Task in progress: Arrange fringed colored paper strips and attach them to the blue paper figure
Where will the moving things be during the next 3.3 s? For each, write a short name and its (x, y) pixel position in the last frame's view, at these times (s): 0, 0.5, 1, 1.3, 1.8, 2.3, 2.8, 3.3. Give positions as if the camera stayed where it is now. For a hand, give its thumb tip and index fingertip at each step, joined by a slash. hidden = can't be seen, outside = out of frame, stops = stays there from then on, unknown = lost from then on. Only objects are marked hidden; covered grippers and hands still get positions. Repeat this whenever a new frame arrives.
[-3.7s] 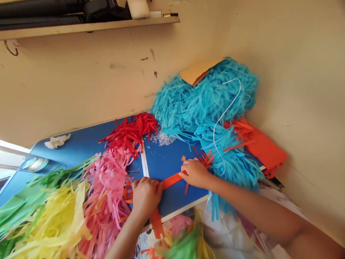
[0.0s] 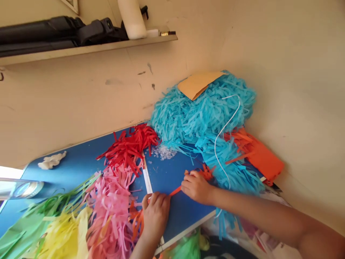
orange fringed paper strip: (176, 191) (175, 192) (176, 192) (178, 190) (174, 189) (174, 190) (172, 188) (167, 202)
left hand: (167, 197)/(171, 197) (167, 197)/(170, 198) (167, 195)/(167, 198) (168, 196)/(174, 194) (172, 192)/(175, 194) (171, 192)/(174, 193) (168, 190)/(172, 190) (161, 203)/(165, 201)
right hand: (181, 187)/(183, 190) (182, 186)/(183, 189) (184, 184)/(186, 187) (183, 185)/(186, 183) (177, 187)/(179, 189) (177, 188)/(178, 187) (174, 187)/(175, 187) (166, 205)/(170, 204)

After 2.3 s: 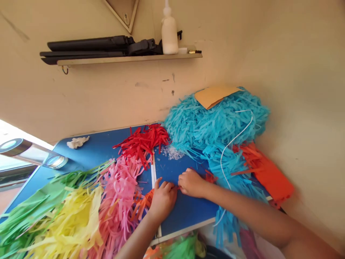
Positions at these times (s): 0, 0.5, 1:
left hand: (175, 188)/(177, 190) (173, 186)/(176, 187) (168, 191)/(173, 190)
right hand: (180, 187)/(182, 186) (178, 185)/(179, 186) (173, 193)/(175, 195)

